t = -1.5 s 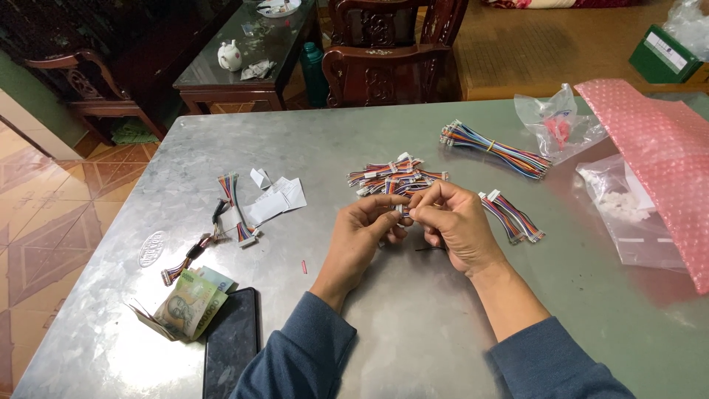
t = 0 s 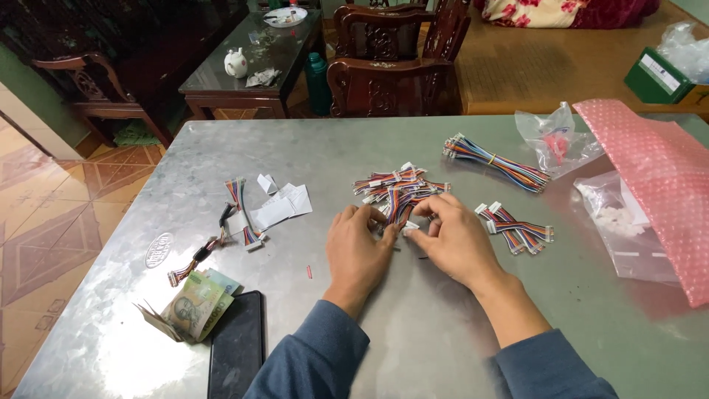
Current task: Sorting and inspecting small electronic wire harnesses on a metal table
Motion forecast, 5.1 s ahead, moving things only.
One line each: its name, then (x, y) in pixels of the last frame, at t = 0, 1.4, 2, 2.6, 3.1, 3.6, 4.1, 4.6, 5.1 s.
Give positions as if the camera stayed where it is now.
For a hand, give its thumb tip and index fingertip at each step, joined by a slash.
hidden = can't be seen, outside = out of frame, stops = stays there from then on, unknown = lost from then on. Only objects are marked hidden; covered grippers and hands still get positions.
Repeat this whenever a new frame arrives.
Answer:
multicolored wire harness with white connectors: (395, 207) (406, 198) (438, 209) (427, 202) (417, 207) (424, 205) (420, 207) stops
left hand: (393, 228)/(382, 223) (397, 217)/(399, 218) (399, 252)/(390, 243) (402, 229)/(401, 220) (401, 211)/(402, 205) (397, 214)/(397, 202) (394, 211)/(397, 202) (393, 213)/(399, 202) (399, 210)/(404, 206)
right hand: (415, 235)/(416, 215) (409, 207)/(413, 218) (428, 195)/(432, 197) (416, 207)/(421, 207) (407, 216)/(412, 214) (411, 215)/(417, 211) (408, 220)/(412, 214) (404, 222)/(408, 216) (407, 217)/(410, 214)

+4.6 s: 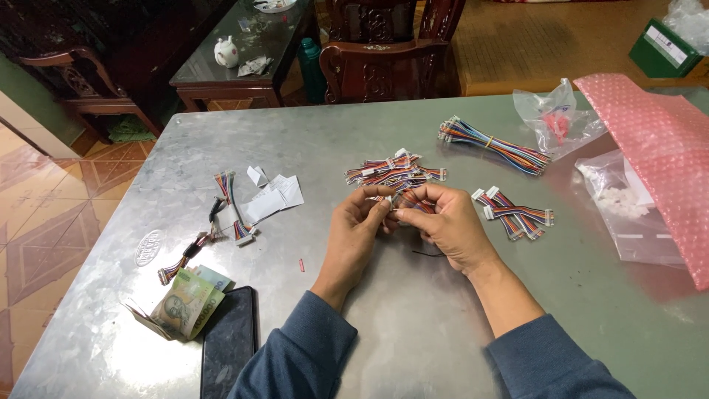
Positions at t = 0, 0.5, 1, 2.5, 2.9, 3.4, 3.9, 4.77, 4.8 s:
left hand: (385, 202)/(391, 191) (391, 199)/(396, 194) (392, 209)/(396, 189) (394, 202)/(398, 196) (393, 212)/(395, 191) (394, 213)/(397, 193) (396, 204)/(400, 196) (393, 212)/(398, 192) (393, 212)/(398, 191)

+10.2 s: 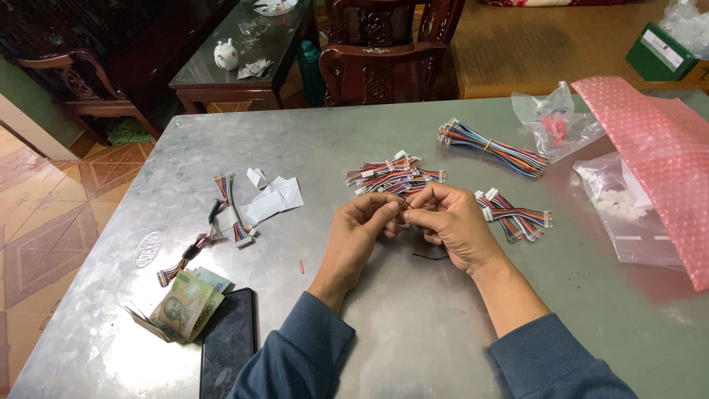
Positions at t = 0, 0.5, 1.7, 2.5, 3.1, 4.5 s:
left hand: (395, 204)/(401, 199) (394, 207)/(402, 198) (393, 208)/(401, 197) (394, 209)/(401, 199) (394, 210)/(401, 199) (385, 227)/(384, 204)
right hand: (400, 217)/(412, 213) (409, 216)/(421, 214) (403, 215)/(411, 211) (406, 209)/(412, 208) (411, 210)/(419, 212) (456, 192)/(458, 186)

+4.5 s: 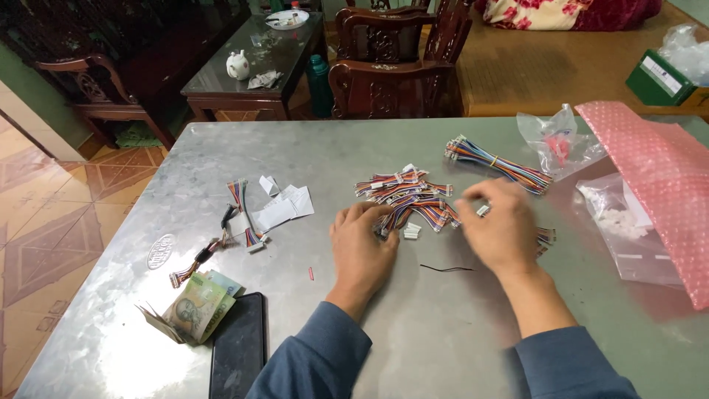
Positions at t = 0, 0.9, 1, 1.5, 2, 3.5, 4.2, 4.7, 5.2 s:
multicolored wire harness with white connectors: (408, 204) (411, 204) (410, 199) (412, 196) (419, 201) (429, 203) (422, 200) (417, 209) (415, 214)
left hand: (394, 236)/(393, 213) (385, 226)/(383, 216) (387, 227)/(383, 215) (403, 213)/(401, 208) (406, 219)/(408, 222) (412, 225)/(411, 219) (397, 208)/(403, 193) (397, 210)/(401, 193) (396, 214)/(404, 199)
right hand: (463, 203)/(466, 198) (443, 201)/(444, 197) (456, 187)/(456, 185) (418, 205)/(415, 201) (406, 209)/(410, 198) (427, 211)/(431, 206) (416, 214)/(419, 209) (405, 220)/(410, 214) (407, 227)/(411, 221)

